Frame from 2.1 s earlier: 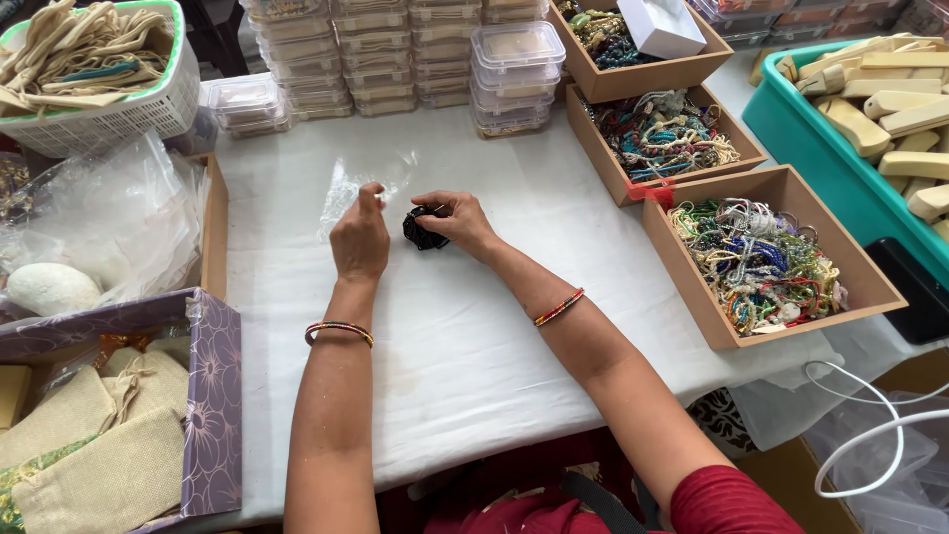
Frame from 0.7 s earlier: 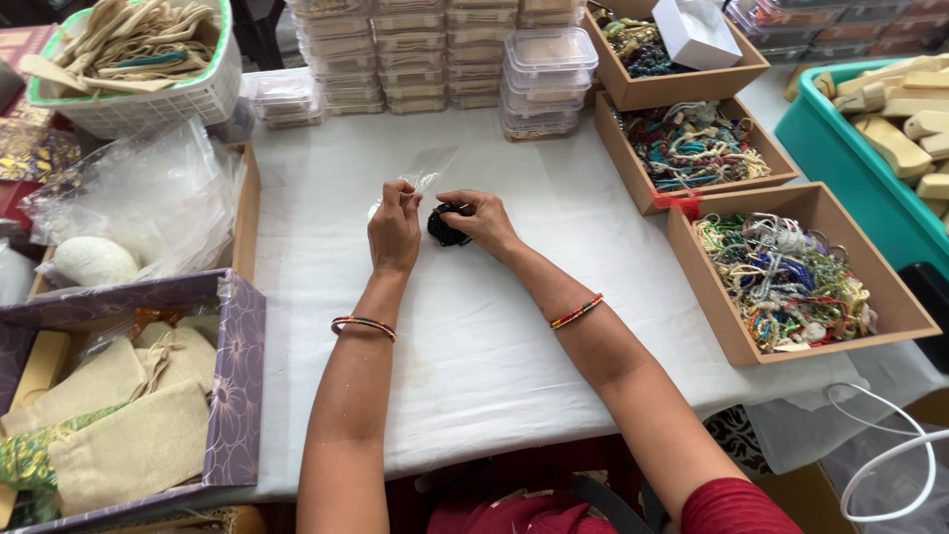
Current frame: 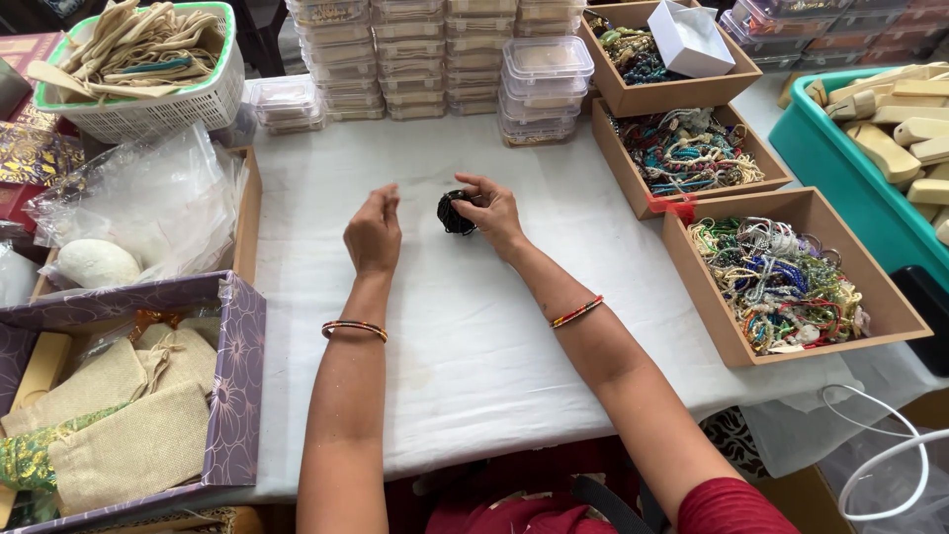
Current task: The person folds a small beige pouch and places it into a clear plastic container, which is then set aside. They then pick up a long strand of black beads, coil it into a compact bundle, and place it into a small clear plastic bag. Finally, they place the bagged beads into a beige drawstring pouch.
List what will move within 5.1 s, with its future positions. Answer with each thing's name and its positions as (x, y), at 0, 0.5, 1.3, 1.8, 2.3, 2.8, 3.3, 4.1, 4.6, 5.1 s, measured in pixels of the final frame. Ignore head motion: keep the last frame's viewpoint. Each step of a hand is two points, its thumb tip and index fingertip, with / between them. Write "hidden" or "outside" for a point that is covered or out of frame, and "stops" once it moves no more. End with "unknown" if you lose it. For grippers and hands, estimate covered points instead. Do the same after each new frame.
coiled black bead strand: (457, 212) (451, 221) (452, 221) (444, 227) (443, 230) (441, 217) (445, 216) (449, 206) (482, 193) (486, 218)
small clear plastic bag: (397, 185) (420, 184) (398, 191) (411, 189) (415, 189) (422, 187) (432, 191) (436, 186) (447, 178) (464, 193)
left hand: (397, 197)/(395, 187) (423, 203)/(425, 183) (413, 200)/(417, 193) (401, 203)/(400, 201) (396, 198)/(390, 192) (428, 225)/(431, 204) (441, 225)/(444, 191) (432, 207)/(434, 195) (443, 206)/(391, 172) (452, 223)/(452, 197)
right hand: (456, 202)/(454, 181) (445, 216)/(441, 184) (446, 216)/(446, 203) (441, 225)/(436, 212) (443, 227)/(436, 215) (436, 212)/(434, 191) (448, 212)/(454, 209) (438, 220)/(443, 210) (481, 159)/(488, 162) (489, 169)/(499, 171)

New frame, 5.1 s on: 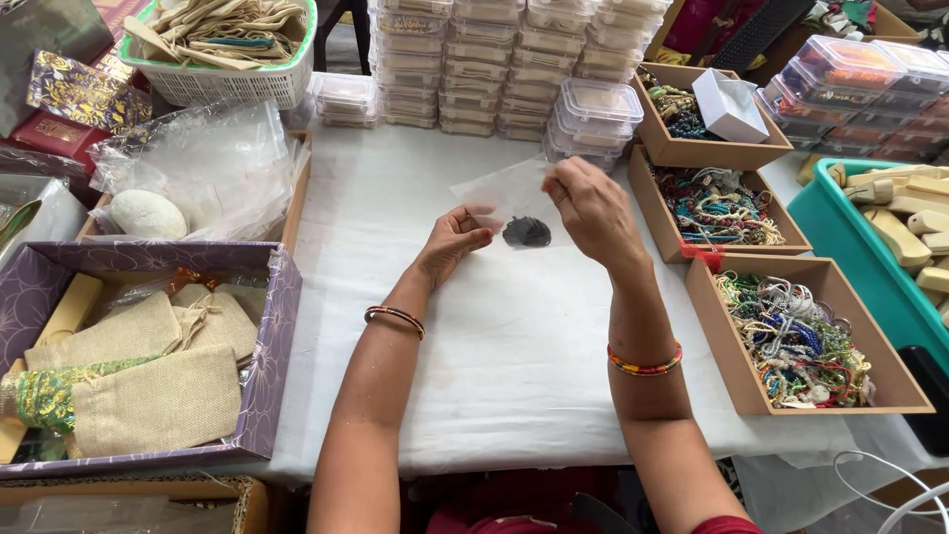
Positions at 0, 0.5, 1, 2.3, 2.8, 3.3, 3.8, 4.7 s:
coiled black bead strand: (526, 231) (503, 234) (490, 238) (470, 240) (472, 251) (479, 249) (480, 248) (472, 224)
small clear plastic bag: (510, 205) (500, 200) (512, 210) (490, 214) (493, 226) (505, 227) (504, 225) (503, 210)
left hand: (491, 232)/(491, 208) (489, 240)/(495, 205) (481, 230)/(483, 214) (479, 235)/(482, 221) (480, 239)/(483, 227) (482, 246)/(489, 228) (480, 239)/(489, 225) (459, 214)/(469, 207)
right hand: (545, 184)/(552, 187) (535, 185)/(541, 188) (541, 220)/(540, 208) (565, 209)/(530, 191) (530, 227)/(527, 212) (529, 232)/(527, 226) (534, 228)/(530, 221) (570, 210)/(559, 184)

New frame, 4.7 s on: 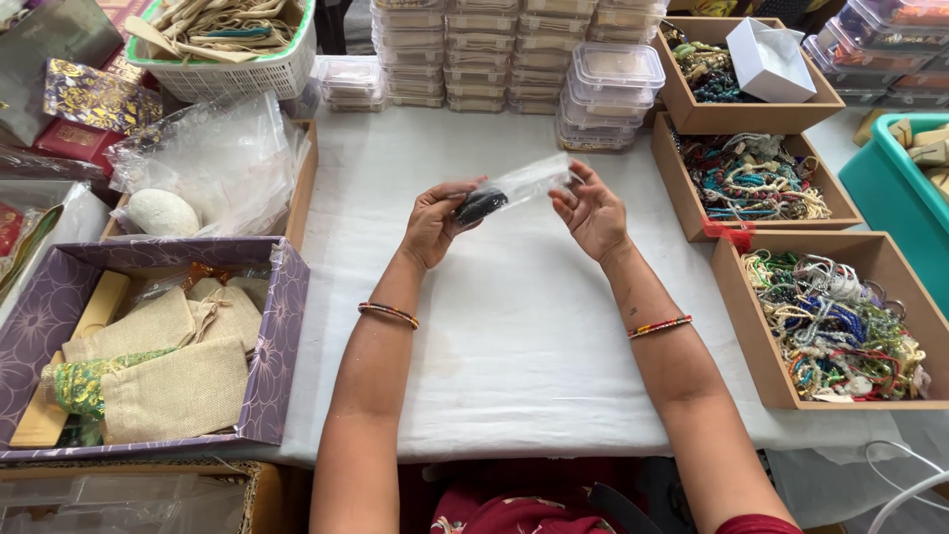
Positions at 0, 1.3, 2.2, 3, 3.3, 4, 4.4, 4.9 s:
coiled black bead strand: (479, 205) (523, 218) (516, 203) (508, 224) (509, 229) (506, 235) (514, 235) (517, 236)
small clear plastic bag: (512, 188) (532, 180) (532, 172) (510, 194) (511, 203) (511, 207) (517, 215) (515, 228)
left hand: (465, 195)/(475, 187) (519, 231)/(507, 189) (499, 213)/(504, 178) (500, 213)/(505, 202) (495, 208)/(505, 203) (503, 215)/(507, 204) stops
right hand: (583, 185)/(571, 158) (530, 211)/(549, 205) (510, 203)/(506, 188) (526, 201)/(515, 189) (524, 207)/(520, 199) (522, 213)/(521, 206) (525, 212)/(525, 203) (529, 213)/(530, 206)

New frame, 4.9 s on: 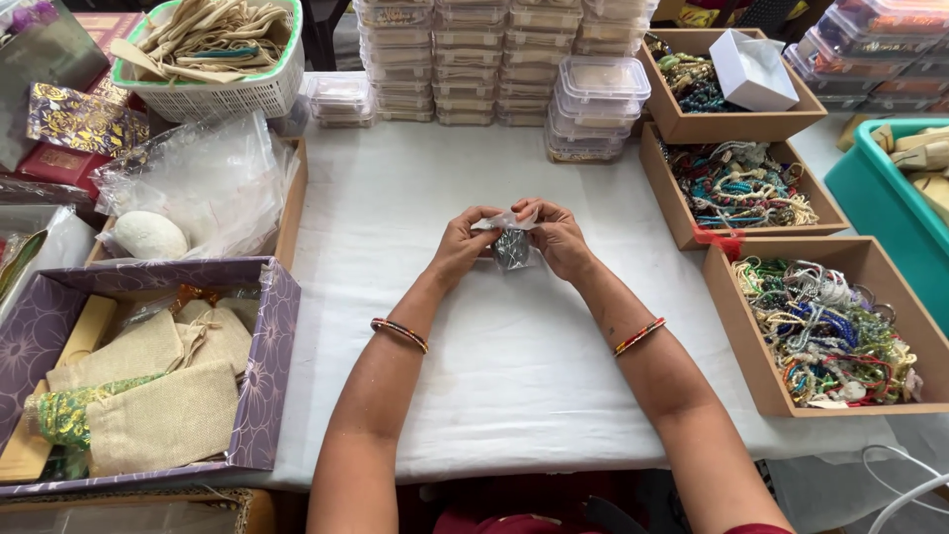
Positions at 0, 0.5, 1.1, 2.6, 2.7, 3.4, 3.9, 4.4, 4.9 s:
coiled black bead strand: (510, 246) (496, 250) (493, 232) (492, 243) (492, 238) (495, 233) (510, 214) (518, 217) (519, 215)
small clear plastic bag: (509, 239) (498, 245) (494, 224) (492, 242) (492, 236) (495, 232) (510, 213) (518, 217) (519, 215)
left hand: (499, 230)/(506, 217) (481, 237)/(501, 225) (495, 223)/(489, 210) (492, 216)/(480, 210) (488, 212)/(476, 204) (502, 239)/(493, 207) (502, 237)/(482, 195) (209, 310)/(189, 294) (174, 299)/(158, 314)
right hand: (522, 224)/(523, 217) (518, 235)/(510, 229) (508, 230)/(508, 217) (502, 226)/(489, 221) (508, 223)/(496, 217) (518, 219)/(514, 218) (531, 202)/(530, 197) (538, 201)/(536, 199) (539, 199)/(536, 197)

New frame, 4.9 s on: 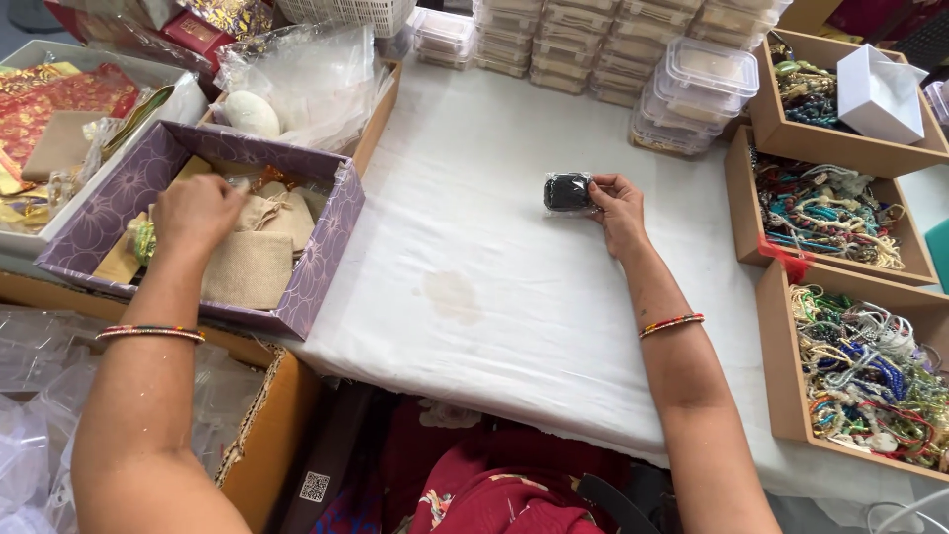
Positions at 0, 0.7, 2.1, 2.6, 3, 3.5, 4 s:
coiled black bead strand: (568, 193) (615, 164) (561, 209) (564, 192) (570, 186) (566, 184) (555, 191)
small clear plastic bag: (568, 193) (615, 164) (560, 211) (564, 193) (570, 187) (566, 184) (554, 193)
beige drawstring pouch: hidden (527, 197) (498, 171) (506, 162) (522, 154) (517, 158) (492, 178)
left hand: (244, 182)/(229, 192) (519, 152)/(515, 132) (551, 189)/(547, 187) (532, 207)/(525, 186) (541, 198)/(526, 189) (542, 196)/(535, 195) (550, 190)/(540, 183)
right hand: (592, 182)/(590, 179) (641, 168)/(642, 165) (576, 193)/(580, 193) (589, 186)/(592, 187) (595, 186)/(598, 186) (590, 184)/(595, 186) (571, 189)/(577, 191)

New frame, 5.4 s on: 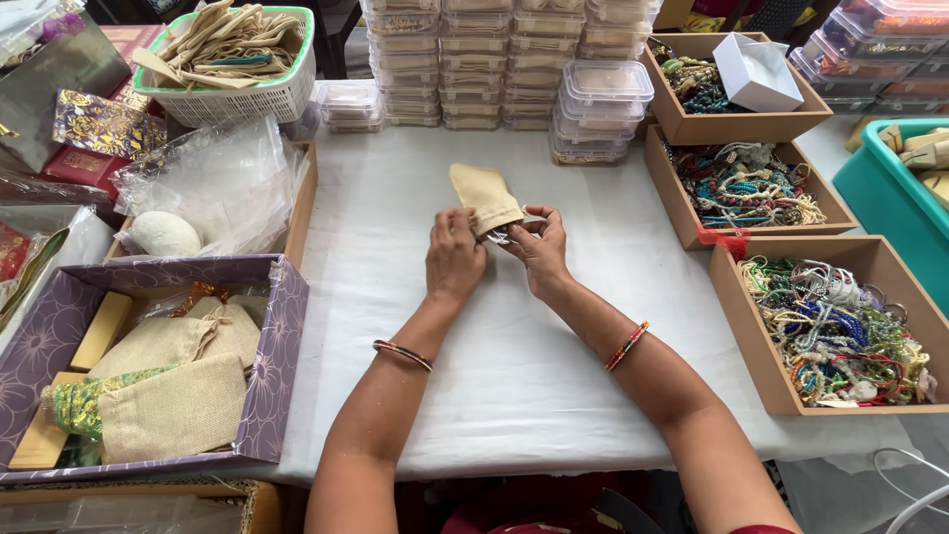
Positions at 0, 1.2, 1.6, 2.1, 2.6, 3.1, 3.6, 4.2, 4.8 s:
beige drawstring pouch: (485, 199) (484, 209) (474, 210) (474, 207) (476, 206) (476, 208) (498, 221) stops
left hand: (475, 242)/(469, 212) (469, 231)/(463, 229) (470, 233)/(461, 224) (472, 233)/(464, 229) (473, 235)/(464, 227) (473, 235)/(473, 227) (491, 251)/(489, 241) (490, 253)/(484, 234) (488, 246)/(497, 229)
right hand: (512, 225)/(527, 209) (487, 242)/(488, 228) (480, 230)/(479, 218) (478, 228)/(477, 214) (482, 225)/(480, 216) (483, 233)/(487, 214) (514, 229)/(508, 222) (514, 248)/(508, 227) (514, 243)/(516, 236)

